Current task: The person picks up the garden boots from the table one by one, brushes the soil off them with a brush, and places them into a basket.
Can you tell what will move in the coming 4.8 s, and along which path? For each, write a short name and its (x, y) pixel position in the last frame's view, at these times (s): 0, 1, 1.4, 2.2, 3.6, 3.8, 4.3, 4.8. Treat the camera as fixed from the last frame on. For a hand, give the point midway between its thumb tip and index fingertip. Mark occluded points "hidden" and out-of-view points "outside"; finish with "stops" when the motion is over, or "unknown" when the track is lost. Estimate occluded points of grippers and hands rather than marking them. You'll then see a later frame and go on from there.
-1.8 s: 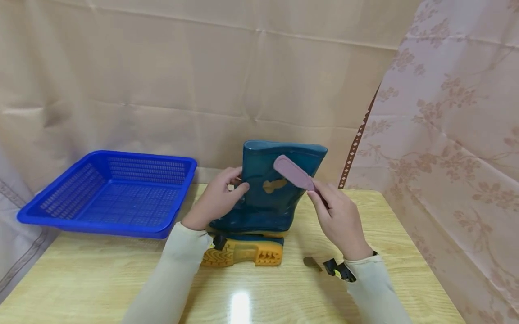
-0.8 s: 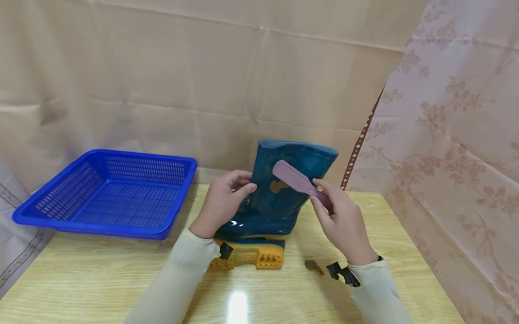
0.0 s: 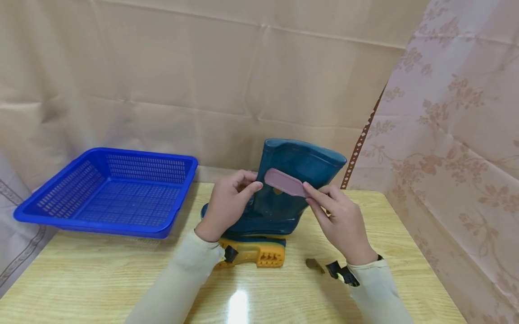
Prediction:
pink cleaning brush: (294, 187) (307, 179) (303, 183) (305, 198) (309, 200) (303, 202) (304, 193) (307, 197)
right hand: (307, 195) (320, 188) (314, 192) (315, 202) (318, 204) (315, 206) (315, 200) (318, 203)

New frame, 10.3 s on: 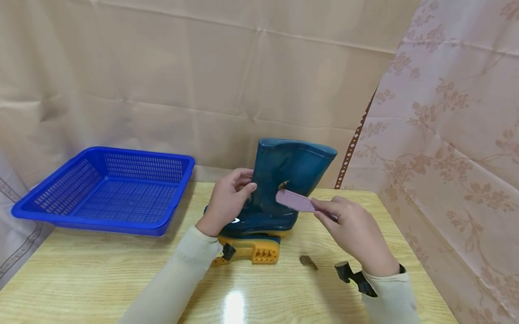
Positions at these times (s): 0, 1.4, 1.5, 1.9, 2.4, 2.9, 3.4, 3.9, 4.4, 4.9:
pink cleaning brush: (302, 203) (289, 197) (291, 197) (300, 206) (296, 192) (299, 218) (293, 196) (298, 208) (295, 216) (299, 206)
right hand: (314, 208) (302, 202) (303, 202) (309, 210) (307, 199) (306, 220) (305, 201) (307, 213) (304, 219) (308, 211)

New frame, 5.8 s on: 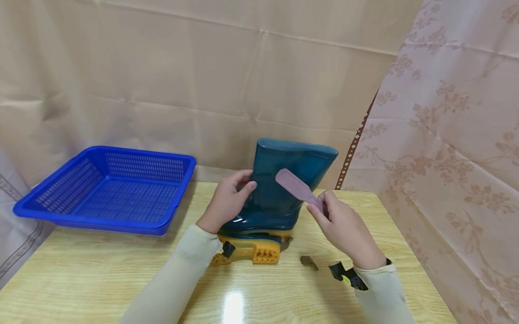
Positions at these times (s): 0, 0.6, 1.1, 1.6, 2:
teal rubber boot with yellow sole: (274, 192) (274, 190) (259, 169) (237, 154) (209, 143)
left hand: (258, 178) (261, 178) (244, 158) (220, 143) (187, 135)

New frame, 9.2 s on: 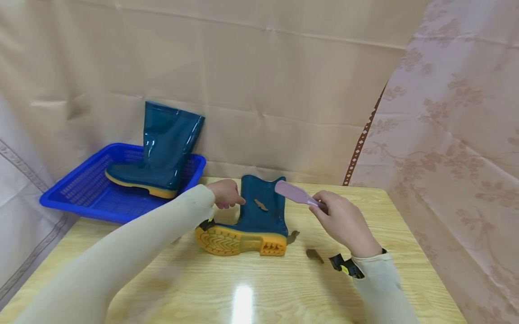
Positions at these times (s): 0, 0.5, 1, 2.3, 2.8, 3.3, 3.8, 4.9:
teal rubber boot with yellow sole: (257, 220) (257, 220) (258, 220) (259, 192) (260, 195) (260, 195) (260, 196) (257, 193)
pink cleaning brush: (298, 194) (299, 194) (299, 195) (295, 189) (293, 187) (291, 184) (288, 183) (287, 182)
left hand: (241, 203) (240, 201) (244, 205) (245, 180) (244, 179) (246, 179) (246, 177) (238, 177)
right hand: (311, 207) (313, 206) (312, 207) (309, 200) (307, 199) (304, 193) (302, 192) (299, 191)

